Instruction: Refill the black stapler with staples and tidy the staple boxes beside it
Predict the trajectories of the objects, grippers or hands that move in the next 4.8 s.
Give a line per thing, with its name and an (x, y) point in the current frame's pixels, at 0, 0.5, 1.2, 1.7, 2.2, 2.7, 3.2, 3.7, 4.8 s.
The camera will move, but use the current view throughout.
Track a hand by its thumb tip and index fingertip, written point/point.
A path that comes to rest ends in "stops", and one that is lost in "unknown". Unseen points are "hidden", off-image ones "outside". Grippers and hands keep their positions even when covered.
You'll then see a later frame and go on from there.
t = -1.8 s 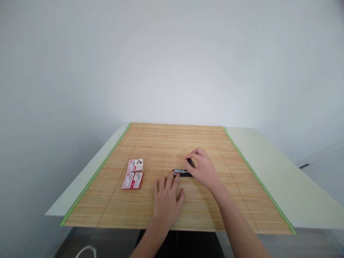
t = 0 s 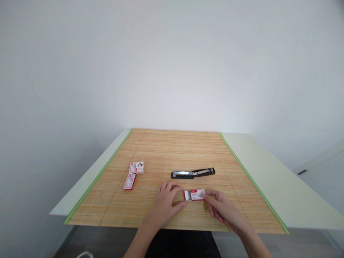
black stapler: (192, 173) (192, 173) (192, 173) (192, 173) (192, 173) (195, 182) (192, 186) (192, 186) (187, 185)
strip of metal staples: hidden hidden (192, 193) (189, 190) (186, 186) (183, 183) (184, 186) (183, 186) hidden
left hand: (185, 205)/(185, 191) (182, 202)/(184, 193) (182, 202)/(184, 193) (182, 202)/(184, 191) (181, 192)/(179, 184) (182, 189)/(181, 182) (183, 192)/(182, 185) stops
right hand: (204, 194)/(202, 200) (205, 192)/(206, 195) (195, 193)/(195, 193) (206, 201)/(204, 191) (197, 201)/(194, 189) (191, 188)/(191, 186) (187, 186)/(185, 185) (190, 189)/(189, 189) (184, 186)/(183, 182)

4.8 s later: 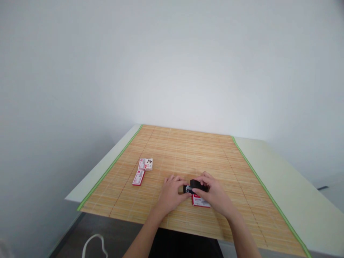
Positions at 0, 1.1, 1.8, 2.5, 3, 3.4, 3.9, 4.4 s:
black stapler: (197, 187) (213, 187) (201, 188) stops
red and white staple box: (200, 201) (186, 189) (194, 193) (194, 194) (194, 194) (194, 194) hidden hidden
red-bordered white staple box: (142, 164) (142, 164) (142, 164) (143, 163) (139, 161) (189, 191) (194, 193) (193, 193)
left hand: (191, 195)/(191, 186) (191, 195)/(190, 181) (198, 208)/(197, 186) (154, 170)/(151, 161) (146, 165)/(139, 155) (193, 202)/(191, 185) (200, 209)/(197, 189) (188, 204)/(180, 170)
right hand: (194, 188)/(193, 184) (212, 188)/(212, 188) (205, 192)/(200, 190) (208, 191)/(202, 190) (208, 191)/(202, 188) (207, 191)/(202, 189) (205, 194)/(201, 193) (205, 196)/(202, 191)

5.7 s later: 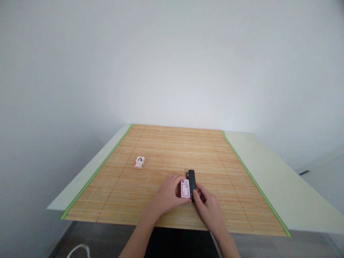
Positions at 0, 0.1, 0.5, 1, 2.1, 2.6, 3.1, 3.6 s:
black stapler: (192, 183) (192, 183) (192, 183) (192, 185) (192, 185) (226, 185) (235, 184) (233, 184)
red-bordered white staple box: (185, 188) (185, 189) (184, 189) (184, 189) (185, 188) (220, 190) (230, 189) (228, 189)
small white staple box with picture: (140, 162) (140, 162) (140, 162) (172, 169) (184, 174) (214, 175) (222, 174) (222, 174)
left hand: (193, 203)/(190, 185) (194, 207)/(190, 179) (136, 158)/(134, 159) (171, 166)/(171, 169) (185, 186)/(181, 177) (219, 188)/(218, 176) (224, 189)/(224, 175) (220, 192)/(218, 170)
right hand: (194, 191)/(192, 187) (195, 191)/(193, 185) (193, 194)/(200, 177) (186, 201)/(195, 180) (189, 200)/(193, 181) (225, 201)/(224, 183) (235, 200)/(232, 183) (234, 201)/(232, 184)

